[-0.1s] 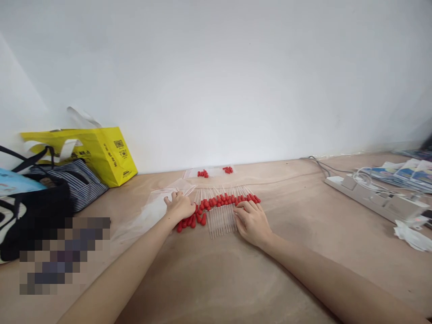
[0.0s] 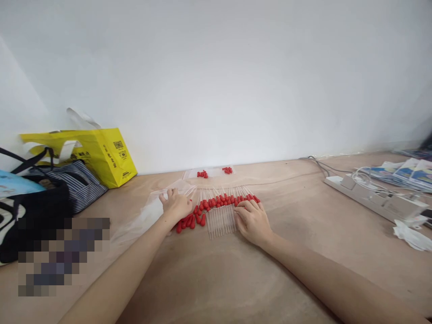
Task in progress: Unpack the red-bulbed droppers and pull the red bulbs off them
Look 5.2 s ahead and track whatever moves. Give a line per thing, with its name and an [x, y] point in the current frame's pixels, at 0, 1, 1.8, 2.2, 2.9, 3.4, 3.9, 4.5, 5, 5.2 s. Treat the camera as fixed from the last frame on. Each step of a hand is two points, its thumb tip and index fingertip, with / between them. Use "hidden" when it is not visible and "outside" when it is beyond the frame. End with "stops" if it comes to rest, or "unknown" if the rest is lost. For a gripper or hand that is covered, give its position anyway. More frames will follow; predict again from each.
red rubber bulb: [195, 211] [214, 226] [216, 230] [216, 229] [178, 211] [175, 214] hidden hidden hidden hidden
clear glass dropper tube: [192, 194] [224, 226] [223, 230] [223, 229] [238, 211] [236, 219] hidden hidden hidden hidden
red rubber bulb: hidden hidden hidden hidden [195, 210] [195, 210] [196, 207] [194, 202] [207, 227] [212, 229]
clear glass dropper tube: hidden hidden hidden hidden hidden hidden [199, 196] [196, 192] [221, 211] [226, 220]
left hand: [189, 200]/[185, 205] [214, 227]/[219, 219] [209, 230]/[217, 234] [210, 230]/[216, 235] [184, 210]/[183, 210] [183, 210]/[182, 209] [203, 206]/[198, 209] [193, 204]/[191, 211] [203, 231]/[202, 232] [207, 232]/[207, 232]
right hand: [238, 213]/[234, 213] [227, 224]/[219, 222] [231, 225]/[219, 228] [230, 226]/[220, 229] [246, 215]/[238, 208] [241, 218]/[234, 218] [239, 216]/[233, 216] [238, 217]/[237, 212] [238, 228]/[235, 208] [233, 227]/[229, 209]

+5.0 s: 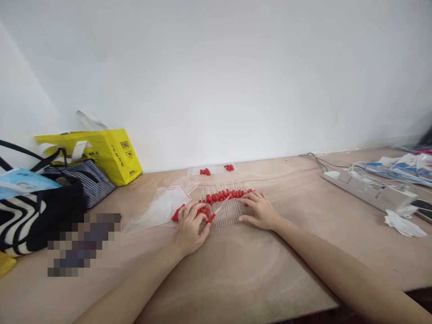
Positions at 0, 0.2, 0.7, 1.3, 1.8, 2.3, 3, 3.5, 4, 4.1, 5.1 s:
red rubber bulb: [211, 218] [215, 220] [218, 219] [222, 218] [214, 216] [182, 203] hidden hidden hidden hidden hidden
clear glass dropper tube: [223, 203] [228, 211] [228, 218] [229, 218] [226, 217] [242, 208] [239, 213] hidden hidden hidden hidden
red rubber bulb: hidden hidden hidden hidden hidden [199, 205] [199, 205] [204, 210] [210, 216] [213, 216] [220, 219]
clear glass dropper tube: hidden hidden hidden hidden hidden hidden hidden [202, 192] [220, 213] [223, 215] [226, 219]
left hand: [207, 222]/[207, 223] [211, 223]/[211, 222] [216, 221]/[222, 214] [215, 220]/[223, 219] [210, 218]/[214, 222] [188, 203]/[183, 201] [191, 199]/[188, 202] [202, 196]/[195, 202] [211, 215]/[211, 216] [214, 216]/[214, 217] [218, 218]/[223, 217]
right hand: [239, 219]/[237, 201] [235, 218]/[231, 202] [230, 216]/[224, 217] [230, 217]/[225, 217] [234, 214]/[232, 216] [248, 207]/[241, 204] [240, 205]/[238, 208] [241, 214]/[240, 203] [232, 216]/[224, 204] [229, 218]/[220, 208] [228, 216]/[224, 217]

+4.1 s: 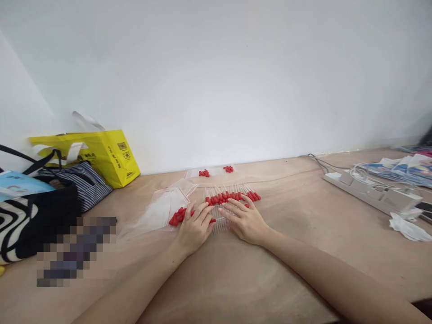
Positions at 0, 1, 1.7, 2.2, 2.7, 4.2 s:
red rubber bulb: [213, 221] [219, 223] [201, 213] [189, 206] [184, 211] hidden
clear glass dropper tube: [223, 220] [226, 223] [229, 218] [244, 212] [240, 216] hidden
red rubber bulb: hidden hidden hidden [202, 208] [202, 208] [219, 220]
left hand: [214, 220]/[213, 221] [218, 223]/[222, 221] [209, 221]/[216, 223] [191, 208]/[194, 206] [190, 209]/[189, 209] [216, 223]/[220, 222]
right hand: [229, 222]/[219, 212] [228, 221]/[224, 221] [233, 216]/[232, 217] [249, 209]/[242, 208] [240, 210]/[239, 215] [231, 221]/[224, 216]

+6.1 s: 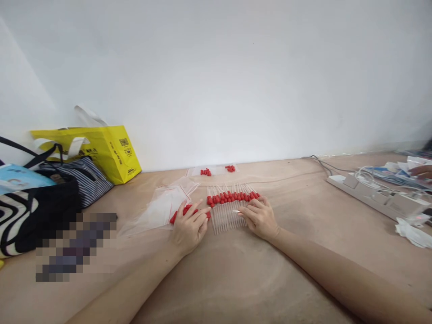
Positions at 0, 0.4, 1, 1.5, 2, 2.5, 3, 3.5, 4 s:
red rubber bulb: [204, 214] [190, 209] [196, 215] hidden hidden hidden hidden hidden hidden
red rubber bulb: hidden [259, 197] [259, 197] [257, 197] [257, 197] [227, 216] [221, 222] stops
clear glass dropper tube: hidden hidden hidden hidden hidden [222, 198] [227, 220] stops
left hand: [208, 218]/[212, 220] [198, 209]/[192, 208] [207, 211]/[202, 214] [223, 236]/[219, 214] [220, 224]/[217, 214] [226, 204]/[230, 211] [223, 222]/[222, 222] [221, 219]/[224, 220] [216, 220]/[224, 222]
right hand: [237, 213]/[236, 212] [247, 208]/[236, 201] [239, 210]/[235, 212] [250, 197]/[253, 197] [251, 194]/[250, 194] [231, 219]/[228, 215] [230, 218]/[225, 214] [232, 217]/[229, 219] [231, 219]/[230, 221]

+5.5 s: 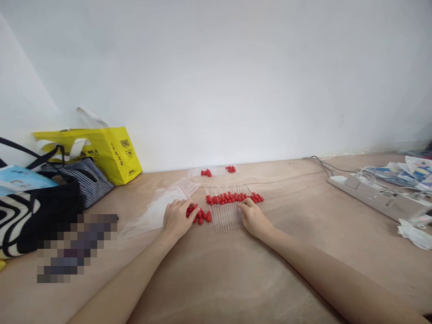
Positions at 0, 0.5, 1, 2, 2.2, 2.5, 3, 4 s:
red rubber bulb: [260, 198] [260, 198] [260, 197] [216, 214] [221, 218] [222, 219] [222, 221] hidden
clear glass dropper tube: hidden hidden hidden [225, 213] [228, 218] [230, 219] [230, 222] [240, 211]
left hand: [197, 208]/[195, 209] [216, 224]/[217, 225] [209, 215]/[210, 218] [215, 214]/[219, 210] [221, 218]/[225, 212] [222, 218]/[226, 211] [216, 221]/[224, 220] [202, 209]/[206, 209]
right hand: [245, 210]/[236, 209] [236, 211]/[236, 209] [253, 195]/[258, 198] [232, 217]/[228, 206] [230, 218]/[224, 211] [234, 216]/[224, 213] [234, 219]/[227, 219] [240, 211]/[236, 206]

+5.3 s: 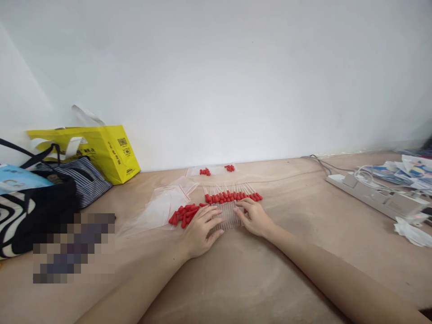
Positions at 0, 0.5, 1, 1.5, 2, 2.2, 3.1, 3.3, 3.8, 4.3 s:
red-bulbed glass dropper: [259, 197] [260, 192] [261, 193] [259, 192] [260, 190] [262, 188] [221, 216] [224, 218] [225, 220] [224, 222]
left hand: [221, 230]/[226, 222] [253, 233]/[255, 224] [250, 223]/[253, 219] [245, 221]/[252, 218] [227, 232]/[235, 224] [222, 232]/[229, 227] [217, 218]/[220, 216] [220, 219]/[223, 217] [218, 221]/[224, 222] [217, 221]/[222, 225]
right hand: [237, 209]/[235, 206] [260, 194]/[259, 193] [257, 192]/[258, 193] [261, 189]/[258, 193] [262, 189]/[258, 193] [263, 187]/[259, 191] [234, 218]/[234, 216] [228, 220]/[225, 218] [231, 219]/[229, 222] [230, 220]/[231, 223]

